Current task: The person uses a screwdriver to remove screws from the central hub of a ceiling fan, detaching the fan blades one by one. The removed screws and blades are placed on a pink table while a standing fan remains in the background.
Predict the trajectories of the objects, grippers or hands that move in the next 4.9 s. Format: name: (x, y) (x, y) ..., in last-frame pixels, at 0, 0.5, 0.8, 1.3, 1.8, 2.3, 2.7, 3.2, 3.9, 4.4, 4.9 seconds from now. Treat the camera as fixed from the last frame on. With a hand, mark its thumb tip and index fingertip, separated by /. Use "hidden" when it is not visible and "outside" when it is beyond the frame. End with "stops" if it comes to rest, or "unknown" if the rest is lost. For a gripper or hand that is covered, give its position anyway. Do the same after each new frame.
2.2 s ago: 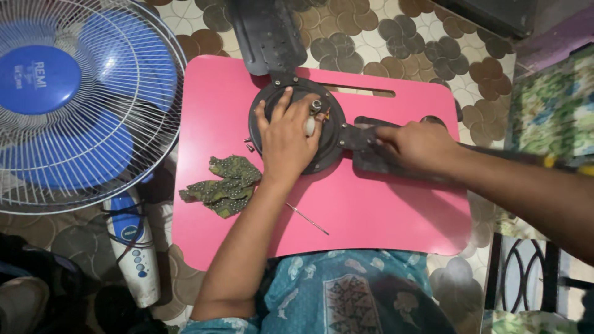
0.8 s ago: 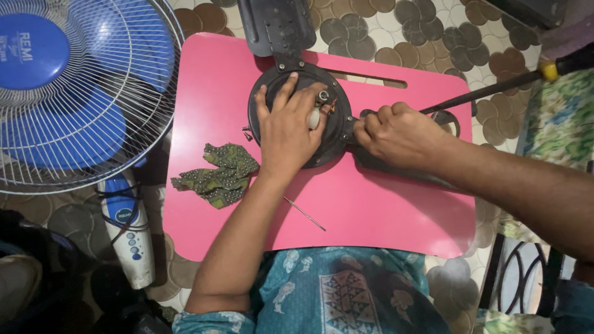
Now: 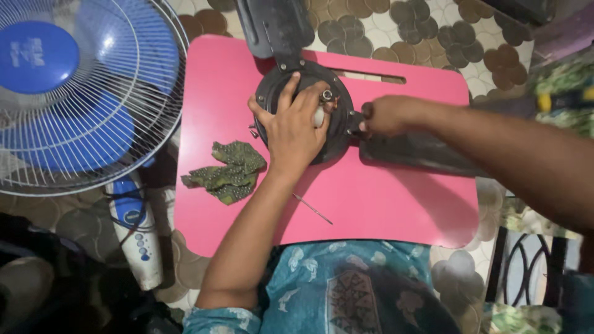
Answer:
metal file with black and yellow handle: (509, 105) (499, 105) (498, 101) (489, 102) (483, 55) (500, 98) (495, 107) (491, 131) (503, 110) (536, 79) (499, 100)
right hand: (359, 131)/(363, 132) (375, 139)/(361, 119) (375, 136)/(362, 116) (370, 138)/(361, 120) (361, 135)/(366, 128) (376, 140)/(362, 119) (369, 139)/(362, 120) (365, 136)/(364, 122) (365, 135)/(370, 129) (400, 128)/(369, 115) (375, 136)/(360, 128)

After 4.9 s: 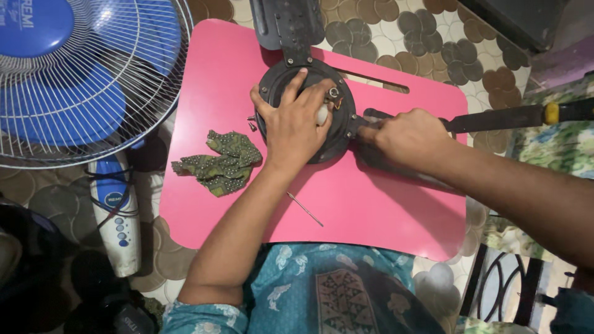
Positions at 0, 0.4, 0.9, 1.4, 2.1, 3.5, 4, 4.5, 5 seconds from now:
metal file with black and yellow handle: (509, 119) (506, 113) (507, 136) (550, 220) (409, 175) (460, 178) (571, 174) (539, 72) (505, 77)
black ceiling fan with two blades: (306, 110) (305, 109) (302, 105) (306, 112) (333, 106) (333, 106) (333, 106) (318, 111) (318, 112)
left hand: (327, 109)/(329, 85) (327, 109)/(328, 85) (325, 109)/(330, 84) (329, 106)/(325, 79) (394, 159)/(385, 159) (327, 140)/(335, 146) (363, 161)/(356, 150) (346, 103)/(338, 83) (338, 106)/(341, 86)
right hand: (380, 141)/(365, 131) (374, 140)/(374, 132) (356, 138)/(369, 137) (391, 151)/(384, 140) (396, 182)/(392, 159) (458, 258)/(436, 256) (582, 172)/(558, 156) (536, 78)/(488, 93) (484, 83)/(462, 95)

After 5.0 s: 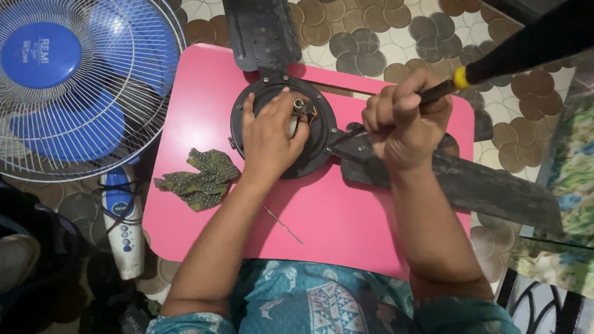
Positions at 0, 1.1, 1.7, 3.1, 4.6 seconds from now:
metal file with black and yellow handle: (438, 91) (457, 88) (429, 218) (427, 181) (321, 206)
black ceiling fan with two blades: (283, 127) (282, 127) (295, 120) (325, 116) (325, 116)
left hand: (302, 121)/(303, 102) (301, 118)/(299, 98) (259, 100)/(243, 104) (277, 173)/(289, 162) (180, 112)/(181, 100)
right hand: (412, 98)/(405, 109) (449, 83)/(434, 81) (414, 206)/(412, 216) (410, 172)/(411, 182) (347, 196)/(354, 171)

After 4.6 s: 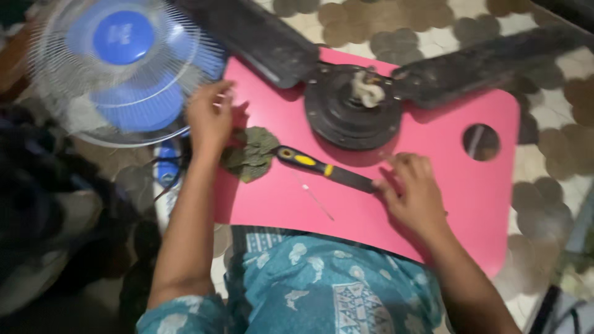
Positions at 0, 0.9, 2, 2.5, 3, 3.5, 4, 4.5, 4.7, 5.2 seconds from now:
metal file with black and yellow handle: (353, 180) (361, 164) stops
single black fan blade: (527, 130) (492, 133) (490, 178) (544, 257) (499, 223) (481, 199) (499, 219) (499, 219) (475, 205) (482, 206)
green dotted cloth: (249, 153) (249, 153) (249, 153) (249, 153) (249, 153) (265, 152) (263, 145) (478, 179) (473, 186) (465, 203)
left hand: (236, 90)/(238, 80) (470, 214)/(485, 183) (474, 209)/(492, 180) (444, 178)/(455, 157) (395, 187)/(410, 168) (253, 146)/(258, 132) (252, 152)/(250, 140) (428, 178)/(431, 150) (442, 150)/(436, 126) (451, 126)/(458, 97)
right hand: (379, 181)/(388, 157) (473, 153)/(465, 137) (467, 199)/(510, 192) (531, 260)/(539, 244) (466, 238)/(516, 217) (452, 216)/(496, 188) (405, 210)/(435, 177) (480, 179)/(490, 168) (484, 189)/(492, 173) (477, 214)/(484, 197)

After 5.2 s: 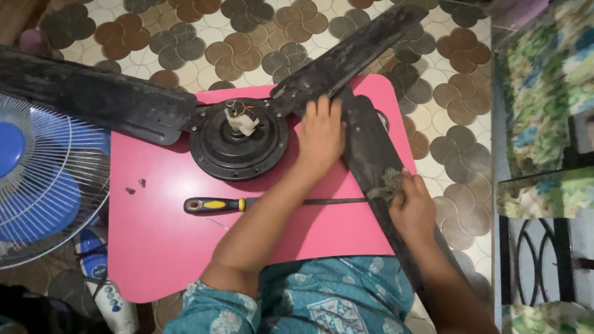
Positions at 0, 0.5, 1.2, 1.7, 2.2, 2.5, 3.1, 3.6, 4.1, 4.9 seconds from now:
single black fan blade: (392, 190) (387, 199) (396, 204) (409, 218) (399, 200) (417, 209) (410, 208) (423, 190) (421, 207) (415, 196)
green dotted cloth: (388, 186) (377, 104) (351, 131) (377, 198) (371, 131) (407, 163) (369, 141) (340, 131) (466, 177) (406, 187)
left hand: (343, 127)/(336, 101) (356, 151)/(321, 124) (357, 153)/(341, 135) (351, 139)/(345, 131) (346, 141)/(336, 137) (347, 142)/(336, 139) (347, 140)/(336, 137) (342, 143)/(335, 136) (341, 140)/(334, 136) (335, 139)/(326, 134)
right hand: (400, 193)/(399, 175) (386, 108)/(385, 89) (365, 140)/(348, 127) (405, 205)/(379, 196) (388, 147)/(371, 123) (418, 174)/(402, 161) (394, 149)/(381, 137) (357, 142)/(337, 123) (470, 192)/(452, 179) (437, 207)/(418, 188)

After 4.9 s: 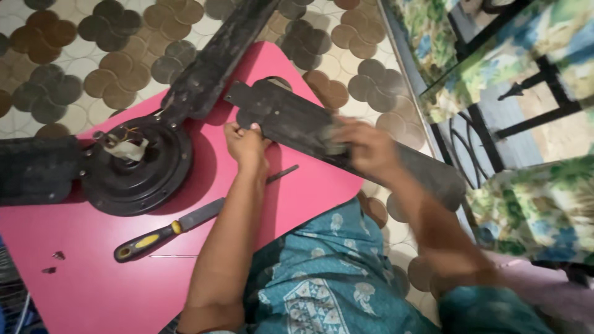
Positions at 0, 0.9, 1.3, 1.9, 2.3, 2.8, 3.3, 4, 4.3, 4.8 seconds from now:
single black fan blade: (345, 144) (340, 145) (345, 144) (350, 144) (349, 142) (377, 139) (369, 121) (348, 126) (349, 123) (340, 112)
green dotted cloth: (334, 139) (320, 130) (480, 172) (364, 163) (377, 180) (404, 136) (427, 100) (278, 93) (283, 101) (286, 113)
left hand: (257, 123)/(246, 122) (254, 128)/(242, 125) (254, 130)/(242, 128) (257, 126)/(247, 125) (260, 119)/(249, 119) (260, 116)/(255, 109) (263, 111)/(249, 100) (258, 108)/(269, 103) (257, 111)/(260, 104) (241, 111)/(261, 111)
right hand: (368, 145)/(344, 136) (348, 137)/(332, 122) (466, 174)/(467, 166) (376, 183)/(356, 173) (384, 186)/(380, 151) (412, 172)/(403, 150) (421, 116)/(415, 104) (282, 93)/(271, 81) (300, 110)/(280, 101) (271, 147)/(253, 126)

